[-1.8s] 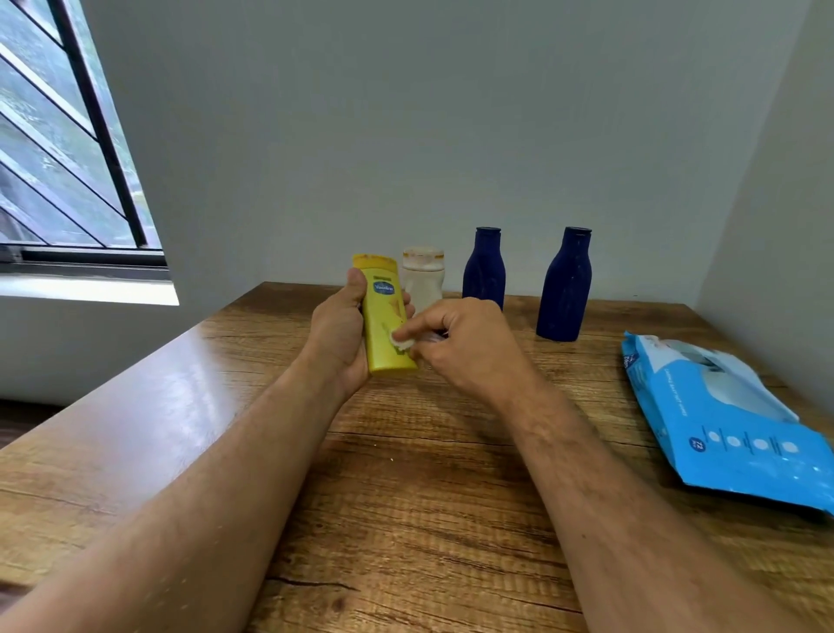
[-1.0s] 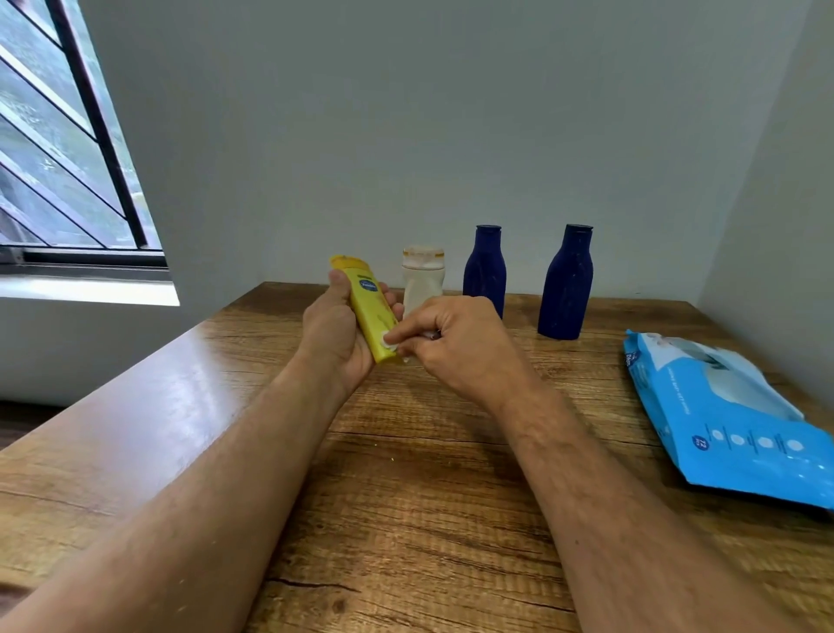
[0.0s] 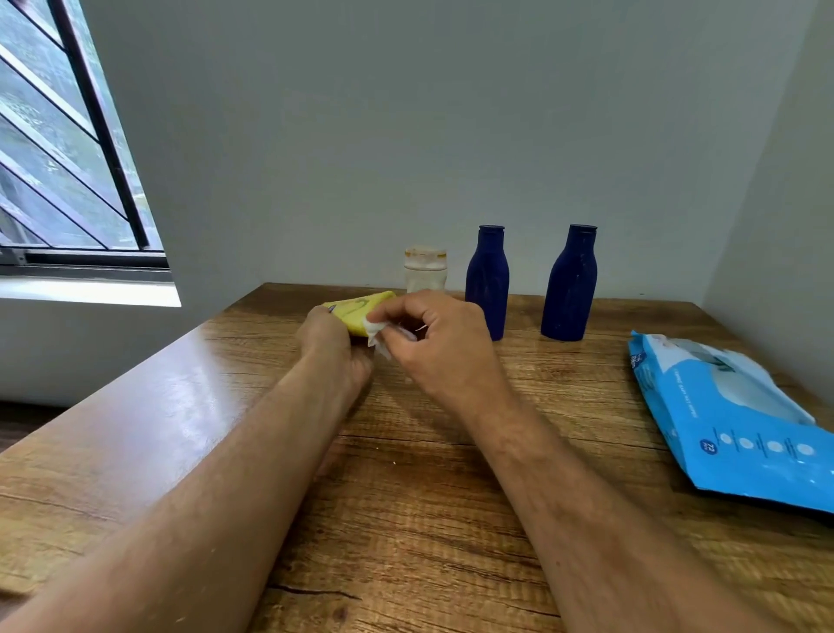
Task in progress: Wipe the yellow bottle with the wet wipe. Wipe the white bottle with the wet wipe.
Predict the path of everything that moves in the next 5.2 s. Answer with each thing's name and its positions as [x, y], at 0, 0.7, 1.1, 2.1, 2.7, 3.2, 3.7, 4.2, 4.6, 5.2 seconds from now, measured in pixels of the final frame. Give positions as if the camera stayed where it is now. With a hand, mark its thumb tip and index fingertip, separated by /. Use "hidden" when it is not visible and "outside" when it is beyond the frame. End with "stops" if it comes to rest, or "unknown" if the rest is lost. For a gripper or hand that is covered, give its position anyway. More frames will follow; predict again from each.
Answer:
yellow lotion bottle: [354, 313] [353, 309] [406, 324] [381, 293] [362, 280] [350, 278] stops
crumpled white wet wipe: [382, 335] [405, 315] [421, 304] [438, 317] [432, 323] [429, 323] [434, 322] [437, 323] [452, 316] [461, 310]
left hand: [334, 308]/[355, 311] [353, 251]/[381, 282] [401, 275]/[452, 303] [403, 281]/[372, 274] [396, 310]/[343, 292] [386, 317]/[341, 303] [383, 320]/[326, 305] [386, 332]/[303, 299] [406, 321]/[375, 297] [437, 282]/[385, 257]
right hand: [378, 323]/[370, 310] [401, 305]/[406, 287] [421, 291]/[423, 281] [441, 306]/[447, 293] [437, 309]/[443, 297] [432, 312]/[439, 299] [435, 311]/[441, 298] [440, 311]/[448, 297] [458, 305]/[465, 292] [468, 300]/[475, 286]

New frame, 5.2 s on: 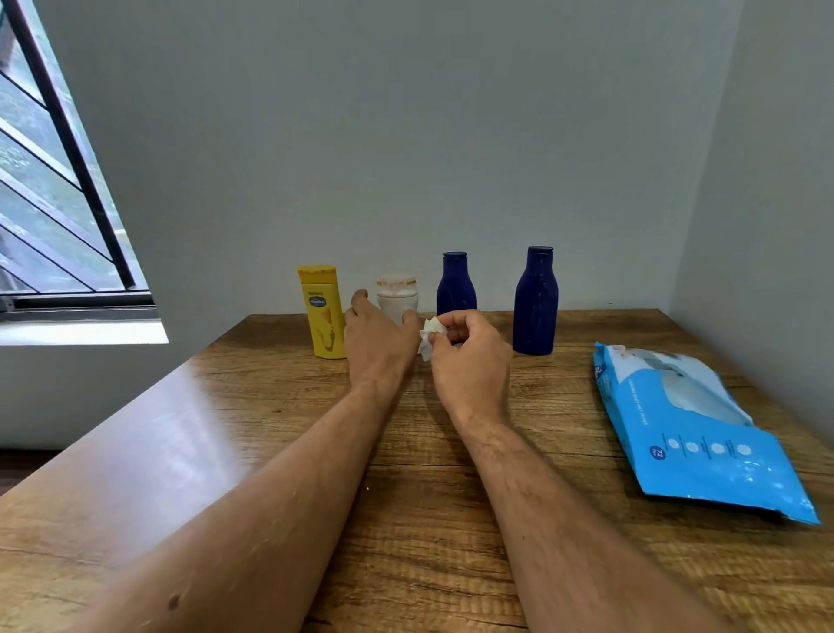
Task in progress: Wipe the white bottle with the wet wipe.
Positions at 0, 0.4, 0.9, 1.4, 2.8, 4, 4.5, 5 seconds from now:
white bottle: [397, 303] [397, 303] [402, 308] [401, 346] [386, 346] [372, 339] stops
crumpled white wet wipe: [429, 335] [434, 330] [430, 328] [444, 313] [403, 321] [409, 339] [408, 334] [414, 339]
left hand: [407, 308]/[358, 287] [423, 310]/[370, 294] [420, 320]/[386, 307] [434, 353]/[399, 326] [405, 367]/[399, 316] [389, 360]/[376, 307] [393, 363]/[386, 309] [394, 361]/[384, 310]
right hand: [434, 326]/[440, 312] [441, 319]/[447, 306] [435, 319]/[441, 304] [449, 304]/[459, 289] [414, 315]/[406, 299] [408, 328]/[402, 318] [409, 325]/[407, 308] [416, 328]/[408, 315]

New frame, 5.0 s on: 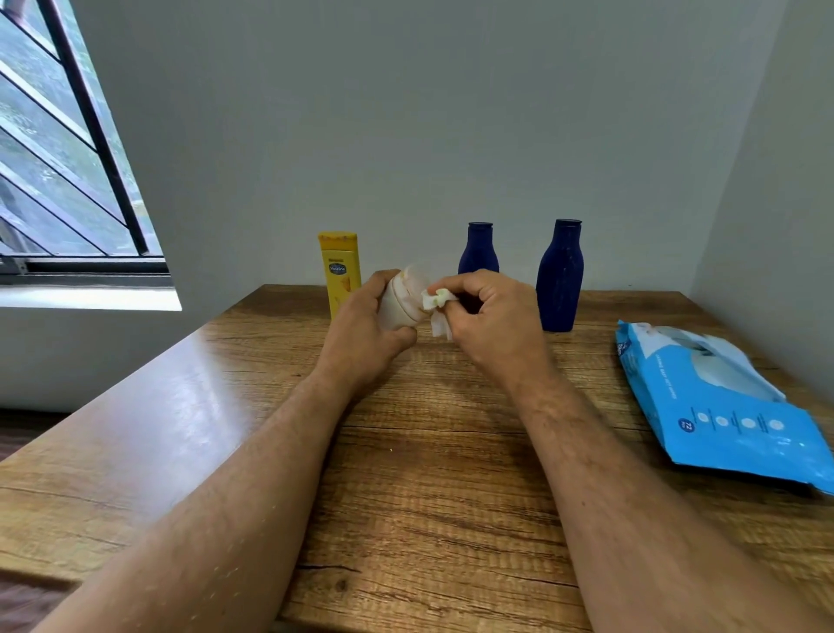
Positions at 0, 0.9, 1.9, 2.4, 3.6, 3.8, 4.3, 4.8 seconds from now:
white bottle: [400, 301] [405, 304] [407, 311] [421, 322] [407, 315] [426, 338] [406, 313] [396, 306]
crumpled white wet wipe: [438, 307] [443, 299] [441, 312] [441, 300] [409, 332] [422, 302] [407, 349] [413, 334]
left hand: [415, 330]/[406, 278] [423, 330]/[407, 277] [377, 273]/[415, 283] [402, 274]/[432, 272] [384, 279]/[427, 292] [411, 287]/[444, 291] [382, 278]/[421, 286] [369, 268]/[399, 275]
right hand: [440, 296]/[432, 282] [449, 291]/[437, 278] [437, 306]/[426, 296] [445, 288]/[441, 269] [416, 321]/[403, 311] [429, 295]/[424, 278] [412, 335]/[396, 326] [424, 328]/[404, 317]

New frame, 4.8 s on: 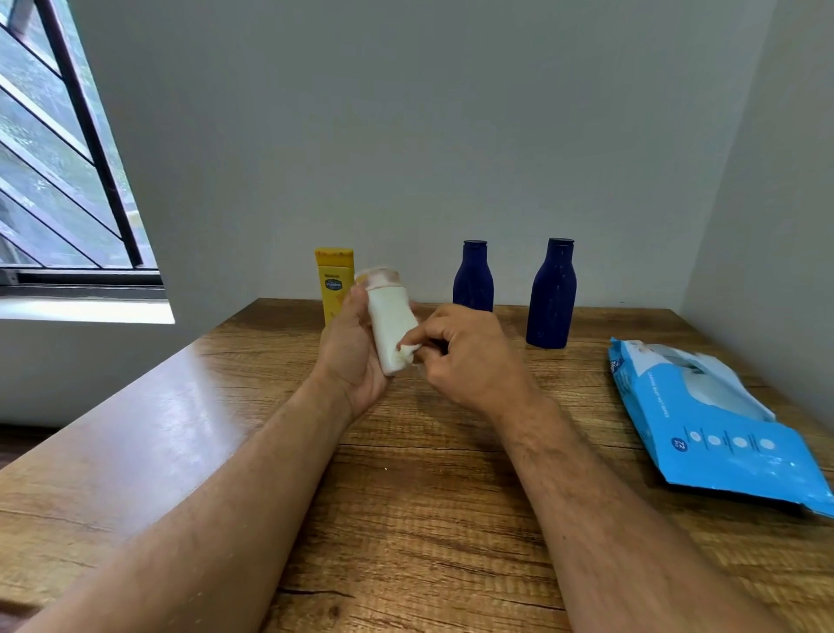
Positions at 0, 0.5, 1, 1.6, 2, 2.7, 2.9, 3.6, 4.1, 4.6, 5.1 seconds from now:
white bottle: [391, 322] [418, 340] [418, 337] [407, 334] [384, 327] [390, 336] [393, 346] [400, 346] [393, 325] [389, 320] [405, 339]
crumpled white wet wipe: [408, 351] [414, 320] [422, 309] [426, 313] [415, 347] [403, 349] [400, 338] [402, 333] [391, 354] [389, 349] [413, 326]
left hand: [365, 285]/[394, 292] [401, 298]/[423, 287] [398, 291]/[427, 277] [380, 297]/[417, 304] [357, 295]/[395, 300] [389, 294]/[411, 306] [391, 282]/[437, 311] [399, 293]/[431, 311] [377, 287]/[421, 301] [365, 287]/[411, 294] [387, 298]/[423, 309]
right hand: [419, 346]/[400, 334] [426, 313]/[414, 300] [435, 302]/[423, 289] [427, 309]/[424, 290] [412, 343]/[403, 323] [400, 343]/[397, 328] [397, 332]/[398, 317] [403, 326]/[399, 310] [397, 346]/[383, 336] [403, 340]/[392, 328] [423, 320]/[415, 307]

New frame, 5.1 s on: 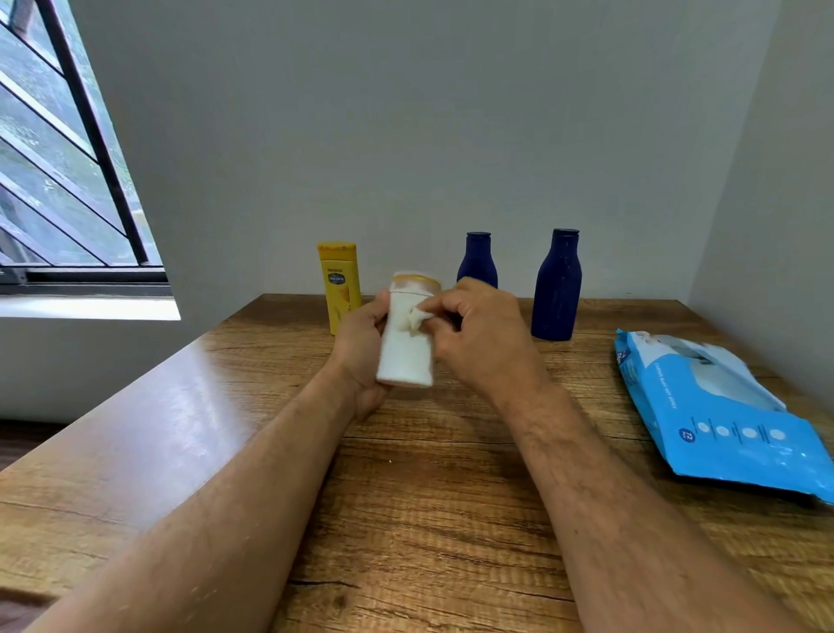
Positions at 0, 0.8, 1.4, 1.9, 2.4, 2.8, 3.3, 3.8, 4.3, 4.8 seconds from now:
white bottle: [408, 333] [387, 322] [392, 325] [409, 330] [419, 346] [408, 334] [402, 325] [407, 326] [407, 321] [387, 301]
crumpled white wet wipe: [416, 320] [422, 339] [428, 335] [446, 320] [436, 320] [440, 318] [423, 319] [429, 310] [424, 304] [441, 309]
left hand: [389, 292]/[426, 302] [366, 297]/[403, 301] [376, 275]/[414, 291] [404, 297]/[426, 309] [414, 332]/[433, 334] [402, 320]/[427, 312] [396, 320]/[412, 324] [402, 313]/[416, 321] [403, 307]/[415, 314] [374, 301]/[389, 298]
right hand: [426, 313]/[418, 301] [414, 335]/[405, 318] [419, 333]/[414, 320] [434, 316]/[433, 308] [439, 320]/[436, 312] [438, 314]/[436, 301] [424, 310]/[420, 294] [431, 293]/[434, 279] [431, 290]/[431, 279] [455, 295]/[438, 286]

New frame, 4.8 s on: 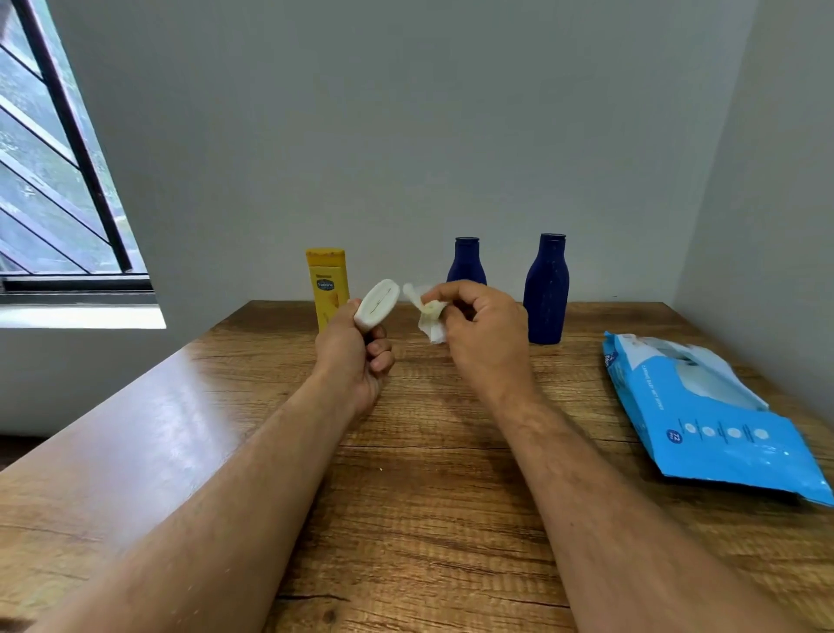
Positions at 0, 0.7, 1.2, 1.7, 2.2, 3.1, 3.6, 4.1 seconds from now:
white bottle: [375, 307] [387, 326] [387, 325] [392, 317] [388, 319] [386, 328] [399, 334] [379, 323]
crumpled white wet wipe: [429, 315] [397, 312] [397, 309] [410, 305] [441, 293] [437, 300] [422, 322] [392, 342]
left hand: [363, 307]/[377, 304] [372, 298]/[380, 302] [374, 294]/[377, 294] [379, 291]/[383, 290] [380, 305]/[383, 282] [386, 316]/[408, 319] [384, 329]/[417, 317] [366, 322]/[377, 311]
right hand: [443, 301]/[425, 291] [399, 326]/[387, 319] [401, 324]/[392, 311] [435, 298]/[433, 289] [442, 311]/[440, 279] [439, 320]/[448, 287] [416, 316]/[434, 290] [398, 343]/[383, 326]

